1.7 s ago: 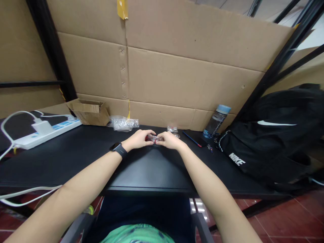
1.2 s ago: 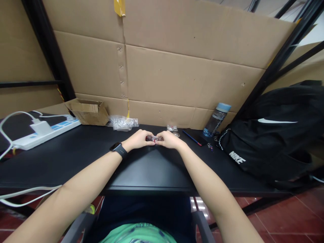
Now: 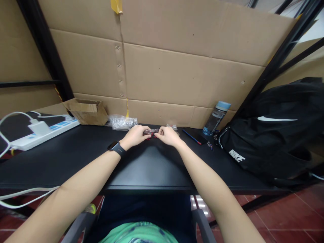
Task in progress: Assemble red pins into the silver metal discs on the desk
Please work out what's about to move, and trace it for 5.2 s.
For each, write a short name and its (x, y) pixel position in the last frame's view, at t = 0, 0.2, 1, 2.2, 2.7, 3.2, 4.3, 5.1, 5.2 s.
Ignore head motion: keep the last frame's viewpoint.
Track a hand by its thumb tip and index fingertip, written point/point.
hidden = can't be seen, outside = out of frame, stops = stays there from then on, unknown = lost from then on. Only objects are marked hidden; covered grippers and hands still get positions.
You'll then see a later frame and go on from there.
small clear plastic bag: (152, 132) (152, 132) (151, 130) (155, 128) (169, 125) (155, 130) (156, 125) (167, 130) (167, 130)
left hand: (151, 136)/(151, 134) (150, 134)/(151, 133) (148, 131)/(153, 128) (151, 131)/(157, 126) (150, 132)/(152, 125) (157, 134)/(154, 125) (153, 131)/(156, 129) (152, 133)/(154, 134) (152, 133)/(154, 134)
right hand: (155, 135)/(159, 136) (153, 131)/(156, 138) (152, 130)/(152, 132) (156, 130)/(157, 129) (171, 126)/(172, 125) (157, 128)/(158, 127) (158, 129)/(161, 124) (172, 132)/(171, 129) (171, 133)/(170, 130)

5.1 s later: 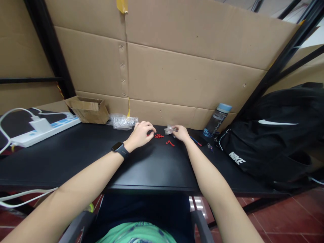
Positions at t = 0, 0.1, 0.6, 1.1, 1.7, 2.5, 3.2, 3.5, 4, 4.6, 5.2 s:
left hand: (153, 133)/(155, 134) (153, 133)/(155, 134) (154, 134)/(156, 136) (155, 137)/(157, 139) (155, 139)/(158, 141) (156, 142)/(158, 144) (155, 148)/(159, 150) (155, 148)/(159, 150) (155, 148)/(159, 150) (153, 145)/(156, 140) (148, 138)/(152, 137)
right hand: (173, 132)/(172, 130) (172, 133)/(171, 131) (171, 135)/(170, 130) (173, 137)/(173, 129) (165, 134)/(165, 135) (164, 141)/(160, 137) (163, 142)/(159, 137) (164, 140)/(160, 134) (163, 142)/(163, 134) stops

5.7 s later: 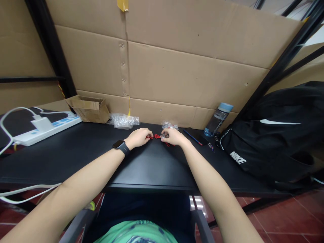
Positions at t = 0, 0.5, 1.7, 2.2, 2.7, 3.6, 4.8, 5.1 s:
silver metal disc: (165, 135) (163, 138) (161, 139) (160, 140) (160, 139) (155, 126) (153, 130) (154, 130)
red pin: (151, 138) (153, 137) (155, 136) (156, 137) (156, 136) (153, 126) hidden hidden
left hand: (149, 138)/(152, 138) (150, 135)/(155, 136) (156, 138)/(158, 138) (156, 138)/(158, 138) (156, 138)/(158, 137) (155, 129)/(154, 124) (153, 136)/(154, 126) (155, 133)/(154, 125)
right hand: (162, 141)/(162, 135) (162, 143)/(161, 139) (161, 144)/(159, 140) (160, 144)/(158, 140) (160, 144)/(159, 139) (158, 125)/(159, 125) (152, 135)/(153, 130) (154, 134)/(155, 129)

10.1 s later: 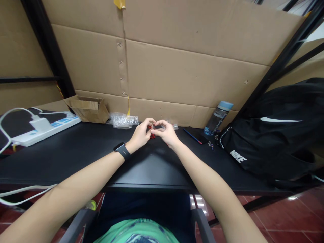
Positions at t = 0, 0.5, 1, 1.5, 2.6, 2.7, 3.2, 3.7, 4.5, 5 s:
silver metal disc: (153, 126) (151, 127) (152, 127) (155, 130) hidden hidden hidden (151, 140) stops
silver metal disc: (164, 139) (164, 139) (164, 139) (164, 139) (165, 135) (165, 135) (166, 132) (166, 130) (165, 132) (163, 134)
left hand: (150, 131)/(155, 123) (151, 127)/(151, 120) (152, 126)/(153, 120) (156, 129)/(158, 131) (159, 142)/(163, 139) (161, 146)/(164, 146) (160, 141)/(161, 141) (146, 140)/(146, 130) (143, 139)/(144, 141) (147, 134)/(149, 135)
right hand: (152, 132)/(156, 126) (155, 125)/(154, 127) (155, 129)/(154, 131) (160, 128)/(159, 129) (163, 139)/(163, 134) (163, 139)/(163, 137) (164, 137)/(164, 132) (163, 134)/(163, 131) (162, 135)/(163, 133) (160, 138)/(161, 135)

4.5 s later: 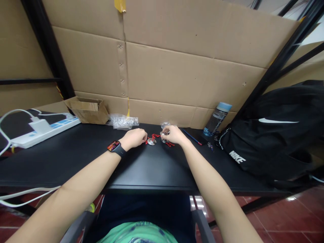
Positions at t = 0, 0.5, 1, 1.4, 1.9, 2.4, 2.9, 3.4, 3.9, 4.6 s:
silver metal disc: (165, 133) (163, 135) (162, 137) (162, 135) (165, 134) (165, 134) (165, 134) (158, 136) stops
red pin: hidden hidden hidden hidden hidden hidden (147, 141) (153, 135) stops
left hand: (143, 140)/(144, 142) (147, 136)/(149, 136) (144, 141)/(149, 141) (148, 140)/(150, 140) (151, 142)/(149, 143) (147, 144)/(147, 144) (143, 141)/(148, 143) (153, 135)/(153, 134) (156, 136)/(156, 136) (154, 136)/(155, 137)
right hand: (162, 137)/(163, 134) (160, 140)/(161, 136) (159, 141)/(160, 138) (160, 140)/(161, 136) (162, 140)/(163, 134) (162, 141)/(164, 136) (162, 140)/(164, 137) (158, 140)/(158, 136) (158, 140)/(154, 133) (158, 141)/(153, 132)

